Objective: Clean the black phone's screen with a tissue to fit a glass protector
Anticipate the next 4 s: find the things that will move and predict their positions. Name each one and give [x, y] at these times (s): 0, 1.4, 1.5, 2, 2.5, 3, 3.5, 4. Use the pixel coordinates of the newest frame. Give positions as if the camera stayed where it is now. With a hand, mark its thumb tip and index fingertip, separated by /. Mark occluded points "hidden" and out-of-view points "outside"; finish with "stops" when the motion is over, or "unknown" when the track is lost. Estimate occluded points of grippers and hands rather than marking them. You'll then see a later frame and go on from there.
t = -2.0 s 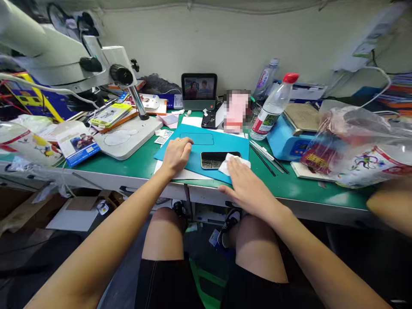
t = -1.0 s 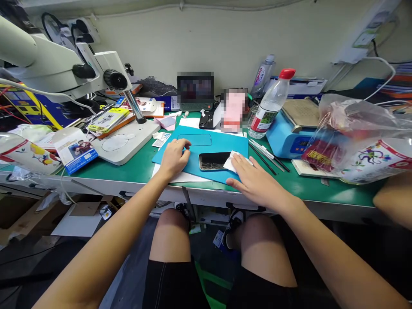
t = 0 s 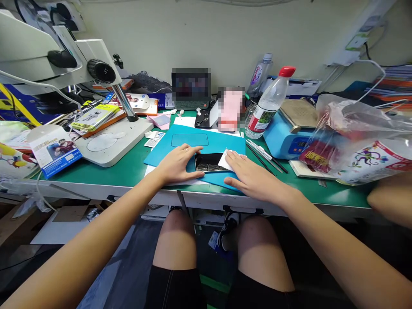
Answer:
white tissue: [228, 160] [230, 150] [230, 140] stops
black-rimmed glass screen protector: [190, 140] [197, 139] [197, 138] [200, 138] [225, 144] [232, 150] [223, 147] [221, 157]
left hand: [203, 166]/[204, 153] [196, 134]/[196, 129] [196, 138]/[196, 130] [199, 144]/[206, 125] [222, 155]/[233, 140] [226, 155]/[237, 152] [215, 159]/[214, 135] [208, 172]/[208, 149]
right hand: [220, 179]/[222, 155] [229, 139]/[227, 143] [231, 133]/[227, 137] [228, 133]/[224, 125] [238, 118]/[224, 151] [232, 137]/[223, 164] [235, 159]/[228, 137] [230, 167]/[222, 150]

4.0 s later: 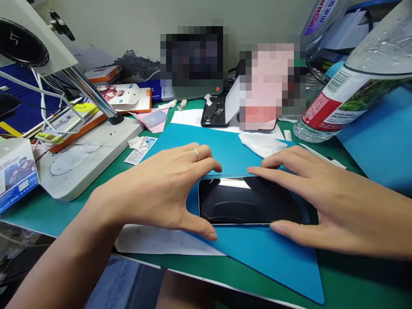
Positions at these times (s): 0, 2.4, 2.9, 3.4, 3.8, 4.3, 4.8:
white tissue: [261, 144] [261, 144] [261, 144] [261, 144] [261, 144] [266, 146] [280, 152]
black-rimmed glass screen protector: [248, 199] [243, 206] [242, 206] [248, 198] [244, 196] stops
right hand: [269, 217]/[248, 177] [297, 236]/[267, 181] [299, 237]/[268, 181] [294, 230]/[268, 180] [291, 226]/[266, 178] [287, 160]/[266, 161] [296, 155]/[284, 149]

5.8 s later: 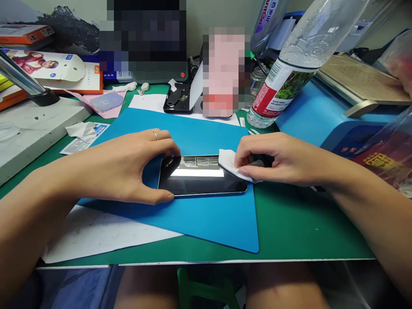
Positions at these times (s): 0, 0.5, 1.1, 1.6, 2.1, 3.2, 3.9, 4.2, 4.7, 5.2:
white tissue: [232, 164] [248, 160] [240, 167] [224, 163] [176, 169] [188, 131] [181, 141] [196, 144] [197, 131] [181, 182]
left hand: [176, 193]/[179, 160] [174, 191]/[180, 160] [174, 191]/[179, 160] [179, 176]/[174, 160] [154, 142]/[163, 147] [189, 139]/[177, 140] [188, 133]/[171, 143] [191, 137]/[178, 148] [163, 128]/[174, 127] [174, 166]/[188, 169]
right hand: [241, 171]/[241, 174] [241, 153]/[243, 154] [241, 168]/[243, 170] [215, 168]/[222, 170] [155, 171]/[164, 177] [201, 129]/[184, 119] [185, 160]/[192, 130] [193, 148]/[194, 148] [204, 131]/[198, 136] [223, 136]/[204, 146]

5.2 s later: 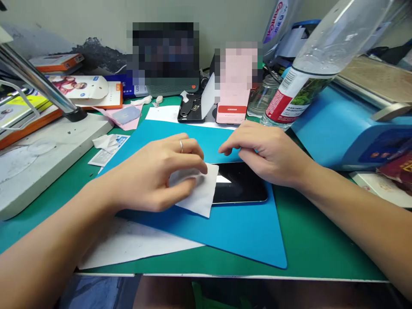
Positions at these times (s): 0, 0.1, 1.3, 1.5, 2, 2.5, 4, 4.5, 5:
white tissue: [198, 190] [200, 191] [192, 191] [194, 184] [169, 189] stops
left hand: [193, 174]/[206, 177] [200, 177]/[212, 175] [221, 213]/[200, 171] [244, 216]/[224, 172] [182, 206]/[179, 175] [183, 199]/[181, 168] [186, 196]/[184, 169] stops
right hand: [239, 143]/[220, 154] [239, 143]/[219, 148] [239, 141]/[220, 143] [232, 146]/[217, 150] [202, 160]/[192, 164] [185, 157]/[182, 169] [175, 156]/[183, 169] [168, 155]/[182, 167] [169, 155]/[182, 169]

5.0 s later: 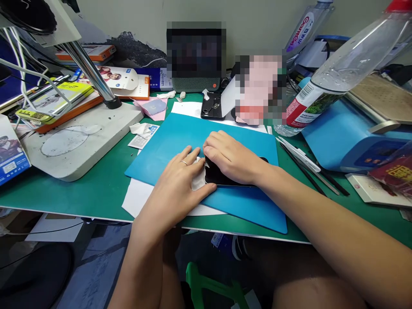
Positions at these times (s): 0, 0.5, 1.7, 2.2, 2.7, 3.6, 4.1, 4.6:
black-rimmed glass screen protector: [226, 178] [226, 176] [226, 177] [226, 177] [226, 174] [241, 167] [236, 140] [233, 144]
left hand: [212, 181]/[211, 161] [212, 181]/[209, 160] [213, 182]/[211, 175] [218, 186]/[211, 161] [217, 181]/[208, 150] [215, 164]/[208, 155] [196, 166]/[197, 161] [198, 160]/[202, 162]
right hand: [203, 147]/[210, 160] [208, 143]/[211, 158] [204, 143]/[208, 159] [208, 144]/[207, 157] [214, 141]/[207, 153] [242, 174]/[232, 162] [257, 126]/[240, 128] [250, 129]/[238, 135]

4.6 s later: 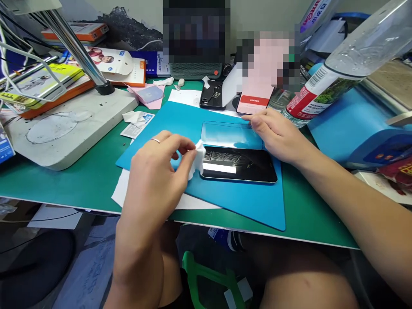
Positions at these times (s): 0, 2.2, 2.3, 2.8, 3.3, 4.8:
white tissue: [196, 160] [233, 168] [235, 169] [235, 169] [234, 168] [265, 180]
left hand: [193, 150]/[198, 153] [253, 195]/[239, 162] [253, 195]/[239, 161] [252, 194]/[239, 161] [251, 194]/[240, 161] [394, 292]/[347, 227]
right hand: [253, 118]/[239, 126] outside unknown

